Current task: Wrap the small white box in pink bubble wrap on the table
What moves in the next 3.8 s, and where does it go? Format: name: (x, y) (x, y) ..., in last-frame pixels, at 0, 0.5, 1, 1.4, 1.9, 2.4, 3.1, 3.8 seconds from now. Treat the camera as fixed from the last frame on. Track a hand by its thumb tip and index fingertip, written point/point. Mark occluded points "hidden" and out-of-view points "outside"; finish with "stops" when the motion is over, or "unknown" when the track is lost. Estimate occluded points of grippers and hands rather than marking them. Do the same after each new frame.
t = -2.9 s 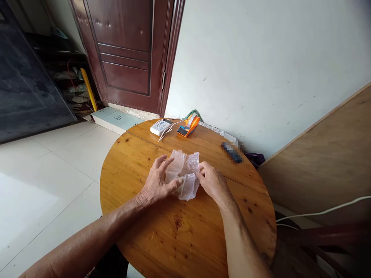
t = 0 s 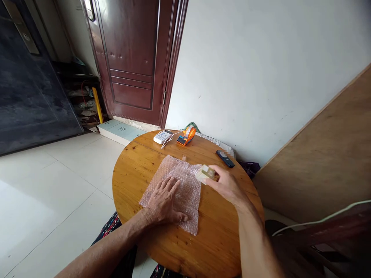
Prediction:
small white and gold box: (206, 175) (223, 187) (223, 187) (223, 187) (223, 187) (224, 187) (179, 176) (177, 182)
left hand: (189, 221)/(180, 181) (189, 222)/(181, 184) (178, 189)/(180, 175) (181, 189)/(176, 168) (194, 217)/(192, 190) (195, 221)/(193, 192) (173, 209)/(169, 179) (172, 209)/(169, 179)
right hand: (204, 179)/(203, 172) (207, 180)/(207, 171) (183, 179)/(181, 172) (188, 178)/(194, 172) (193, 177)/(193, 172) (219, 185)/(227, 175) (182, 183)/(182, 168) (180, 187)/(180, 175)

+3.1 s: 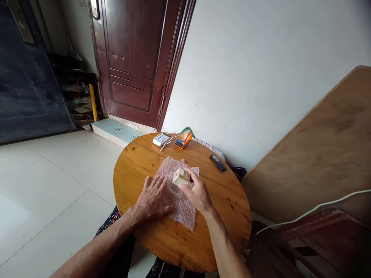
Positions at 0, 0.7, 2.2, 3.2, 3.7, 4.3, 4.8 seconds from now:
pink bubble wrap sheet: (175, 192) (175, 193) (182, 178) (179, 177) (181, 179) (182, 181) (179, 180)
left hand: (173, 209)/(169, 180) (172, 209)/(169, 180) (170, 173)/(172, 174) (174, 179)/(173, 176) (177, 178)/(175, 178) (174, 179)/(171, 180) (174, 180)/(171, 180)
right hand: (183, 184)/(183, 170) (179, 188)/(179, 177) (184, 188)/(185, 180) (188, 182)/(189, 187) (188, 183)/(189, 187) (188, 183)/(193, 191) (188, 183)/(193, 191)

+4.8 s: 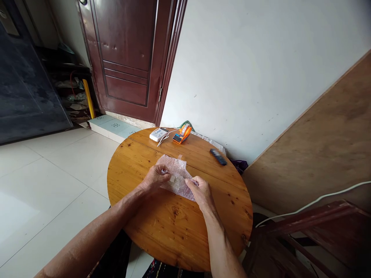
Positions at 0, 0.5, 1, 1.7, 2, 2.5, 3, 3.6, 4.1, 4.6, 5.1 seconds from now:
pink bubble wrap sheet: (176, 176) (174, 173) (170, 171) (168, 169) (172, 169) (182, 178) (182, 178) (182, 176) (182, 175) (180, 171) (176, 170)
left hand: (171, 176)/(168, 176) (169, 176)/(170, 174) (159, 171)/(157, 170) (157, 176)/(156, 171) (165, 178)/(169, 176) (173, 186)/(173, 192) (172, 185)/(178, 185) (176, 184)/(179, 183) (178, 185)/(181, 181) (180, 185)/(181, 181) (176, 182)/(176, 172)
right hand: (186, 179)/(191, 187) (185, 179)/(182, 179) (173, 185)/(171, 179) (173, 184)/(170, 182) (175, 182)/(170, 177) (190, 185)/(191, 173) (190, 184)/(184, 176) (186, 184)/(184, 185) (186, 184)/(188, 184) (180, 175)/(185, 168) (176, 188)/(179, 166)

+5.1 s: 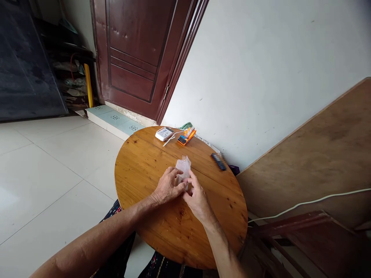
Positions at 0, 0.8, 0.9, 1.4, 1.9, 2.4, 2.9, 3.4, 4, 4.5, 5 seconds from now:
pink bubble wrap sheet: (183, 172) (184, 174) (184, 174) (185, 170) (184, 173) (184, 172) (185, 174) (185, 181) (183, 189) (182, 186) (183, 185)
left hand: (183, 184)/(183, 174) (179, 187)/(184, 174) (179, 187)/(185, 175) (183, 188)/(190, 181) (182, 188)/(189, 183) (182, 188)/(188, 181) (180, 186)/(184, 180) (178, 186)/(181, 167) (179, 189)/(183, 184) (180, 186)/(179, 184) (180, 188)/(179, 167)
right hand: (183, 190)/(187, 169) (191, 178)/(191, 169) (191, 178)/(190, 169) (190, 176)/(184, 168) (187, 170)/(188, 167) (185, 169)/(185, 170) (187, 172)/(188, 170) (188, 183)/(188, 182) (182, 197)/(182, 188) (185, 188)/(183, 186) (186, 178)/(184, 181)

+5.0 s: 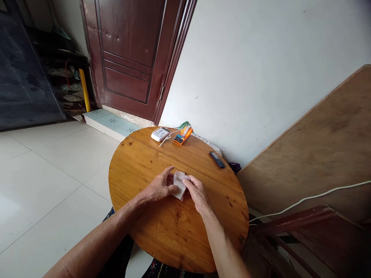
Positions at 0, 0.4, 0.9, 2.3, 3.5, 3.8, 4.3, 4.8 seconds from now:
left hand: (176, 189)/(175, 167) (178, 187)/(174, 166) (174, 184)/(175, 167) (175, 181)/(177, 169) (178, 185)/(179, 178) stops

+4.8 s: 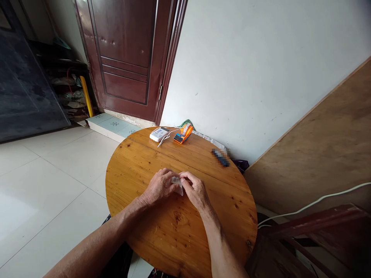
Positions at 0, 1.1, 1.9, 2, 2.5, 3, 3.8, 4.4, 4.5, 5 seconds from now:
left hand: (177, 184)/(179, 177) (178, 184)/(177, 179) (178, 184)/(177, 179) (177, 184)/(177, 178) (176, 184)/(177, 180) (177, 184)/(178, 180) (176, 184)/(179, 179) (175, 186)/(178, 180) (174, 185)/(177, 180) (166, 177)/(168, 173)
right hand: (182, 178)/(178, 180) (185, 183)/(177, 183) (185, 184)/(178, 184) (185, 184)/(178, 184) (187, 179)/(183, 179) (180, 175)/(179, 175) (179, 175)/(180, 170) (180, 175)/(180, 172) (181, 175)/(180, 172) (191, 174)/(187, 172)

